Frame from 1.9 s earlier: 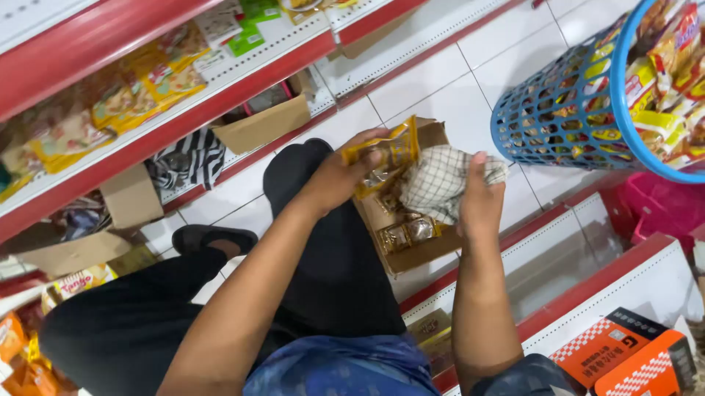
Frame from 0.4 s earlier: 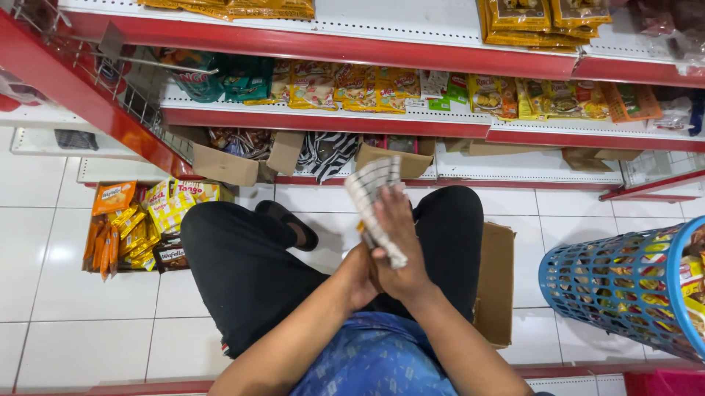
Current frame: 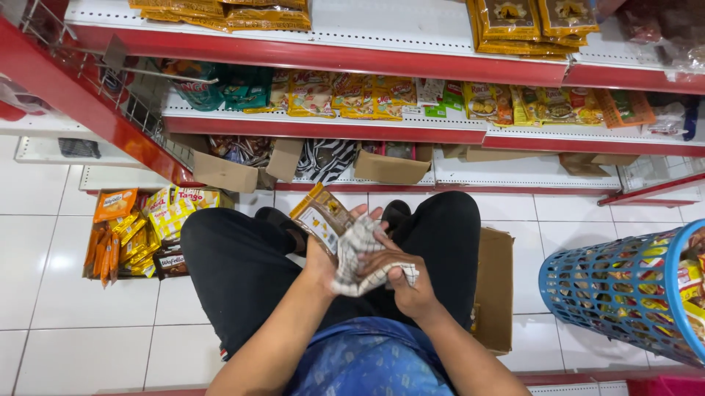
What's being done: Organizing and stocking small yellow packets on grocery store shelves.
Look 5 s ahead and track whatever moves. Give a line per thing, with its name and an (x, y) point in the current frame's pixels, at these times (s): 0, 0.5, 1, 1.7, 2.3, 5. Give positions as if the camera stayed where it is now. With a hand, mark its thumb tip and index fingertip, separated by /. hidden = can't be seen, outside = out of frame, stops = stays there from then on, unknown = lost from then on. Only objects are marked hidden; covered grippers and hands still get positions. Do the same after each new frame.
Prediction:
white checkered cloth: (361, 259) (375, 277) (422, 218) (441, 168) (438, 168) (444, 320)
small yellow-brown packet: (323, 218) (363, 210) (415, 158) outside outside hidden
left hand: (324, 209)/(364, 207) (337, 210)/(344, 213) (396, 185)/(389, 141) (508, 39)/outside (502, 50)/(500, 14) (507, 251)/(497, 240)
right hand: (397, 275)/(365, 276) (392, 244)/(374, 228) (468, 182)/(427, 180) (455, 160)/(448, 166) (454, 162)/(448, 168) (448, 312)/(451, 315)

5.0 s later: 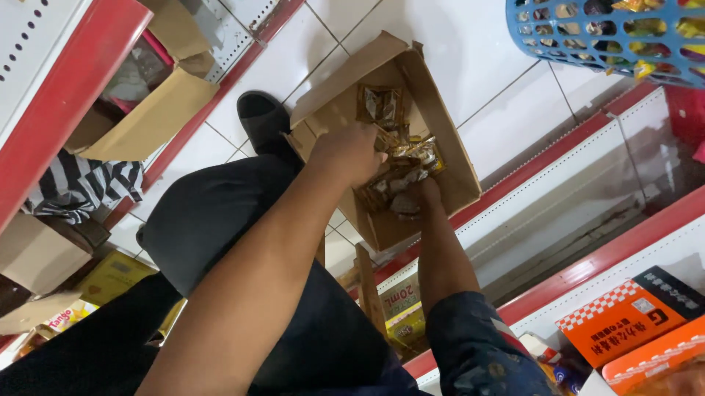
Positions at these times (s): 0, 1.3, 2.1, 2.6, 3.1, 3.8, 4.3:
white checkered cloth: (405, 200) outside outside outside outside outside (21, 203)
left hand: (382, 158)/(368, 139) outside/(133, 389) outside/(125, 385) outside/(44, 381) outside outside outside
right hand: (405, 190)/(412, 187) outside outside outside outside outside outside/(18, 153)

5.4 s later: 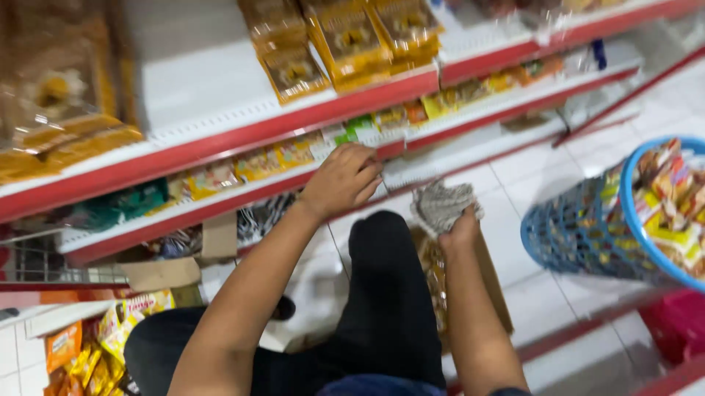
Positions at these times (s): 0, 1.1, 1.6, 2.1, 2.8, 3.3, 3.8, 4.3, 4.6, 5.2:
white checkered cloth: (441, 206) hidden (468, 223) (479, 224) (504, 226) (403, 226) (307, 290) (360, 248) (294, 276) (320, 293)
small yellow-brown packet: hidden hidden hidden hidden (457, 199) (314, 272) (294, 284) (275, 294) (312, 309) (291, 244)
left hand: (377, 177)/(375, 162) (470, 222)/(461, 216) (475, 224)/(469, 211) (456, 212)/(453, 208) (446, 218)/(443, 200) (319, 280)/(323, 261) (267, 281)/(314, 262) (265, 274)/(289, 261) (286, 258)/(323, 241) (277, 251)/(276, 230)
right hand: (473, 198)/(455, 188) (442, 242)/(448, 228) (434, 223)/(440, 211) (439, 243)/(440, 238) (521, 219)/(512, 211) (415, 222)/(410, 204) (328, 335)/(289, 309) (376, 240)/(364, 232) (286, 331)/(273, 287) (328, 261)/(309, 262)

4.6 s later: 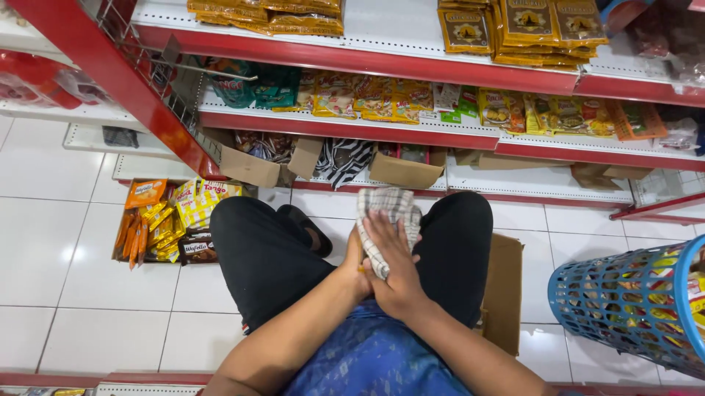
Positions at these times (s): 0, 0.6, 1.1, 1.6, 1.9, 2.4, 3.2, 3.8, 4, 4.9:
white checkered cloth: (388, 220) (384, 252) (446, 128) (439, 129) (431, 145) (423, 153) (436, 115) (431, 115) (427, 117) (454, 135)
small yellow-brown packet: (362, 265) (381, 203) (455, 67) (460, 43) (456, 38) (458, 36) (459, 41) (461, 39) (460, 41) (494, 18)
left hand: (361, 213)/(395, 214) (367, 199)/(369, 185) (431, 91)/(427, 82) (446, 51)/(426, 27) (449, 50)/(431, 27) (451, 49)/(434, 27) (451, 54)/(432, 32) stops
right hand: (363, 261)/(365, 222) (405, 227)/(384, 223) (480, 96)/(459, 99) (472, 102)/(457, 109) (460, 119)/(441, 125) (450, 127)/(436, 133) (443, 121)/(448, 103) (441, 120)/(449, 97) (438, 118)/(446, 98) (482, 129)/(476, 126)

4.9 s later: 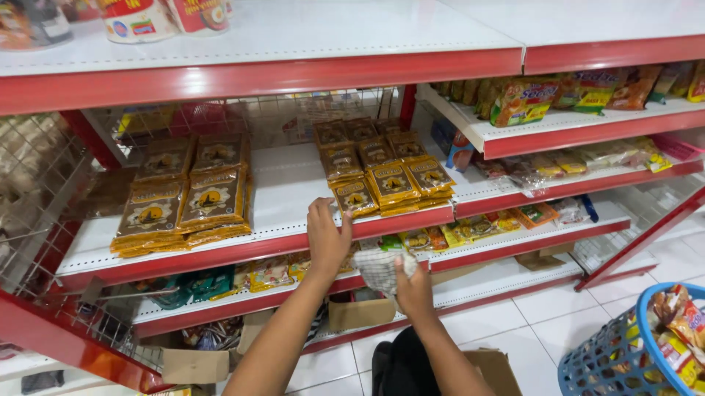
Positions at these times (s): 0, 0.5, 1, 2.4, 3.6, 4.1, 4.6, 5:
white checkered cloth: (381, 271) (499, 372) outside (536, 395) (372, 348) outside (354, 371) outside
small yellow-brown packet: hidden hidden hidden hidden outside (337, 390) outside (316, 372)
left hand: (353, 217)/(334, 203) (487, 357)/(483, 341) (485, 390)/(482, 389) (509, 383)/(521, 360) (334, 384)/(360, 376) (302, 381)/(335, 371) (338, 376)/(367, 364) (293, 352)/(316, 345)
right hand: (399, 261)/(397, 257) (504, 363)/(487, 356) outside outside/(522, 385) (392, 371)/(384, 342) outside (360, 388)/(356, 355) outside

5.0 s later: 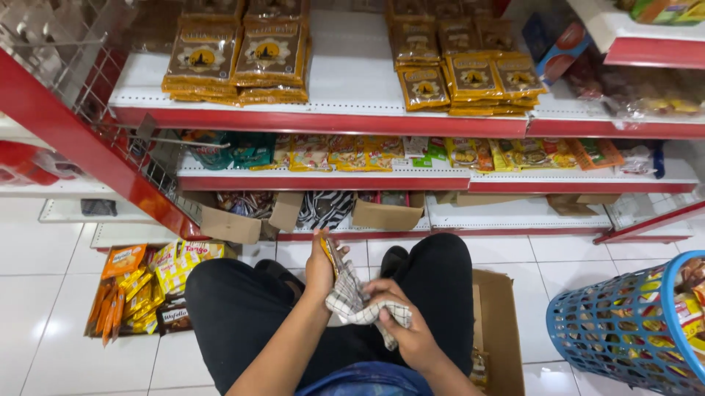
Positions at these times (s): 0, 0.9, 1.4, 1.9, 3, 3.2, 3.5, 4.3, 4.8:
white checkered cloth: (358, 303) (407, 194) (418, 168) (424, 182) (506, 277) (522, 322) (486, 367) (465, 305) (464, 312)
small yellow-brown packet: (331, 255) (393, 137) (410, 88) (416, 83) (411, 96) hidden hidden hidden hidden
left hand: (315, 233)/(336, 233) (376, 135)/(363, 119) (408, 93)/(395, 78) (423, 97)/(417, 73) (503, 277)/(511, 256) (520, 322)/(520, 310) (512, 306)/(508, 302) (477, 293)/(468, 287) (476, 289)/(470, 282)
right hand: (380, 309)/(366, 307) (423, 169)/(406, 166) (444, 139)/(426, 142) (447, 157)/(433, 161) (537, 271)/(510, 262) (547, 312)/(527, 307) (491, 350)/(492, 352) (460, 299)/(469, 300) (458, 312)/(462, 314)

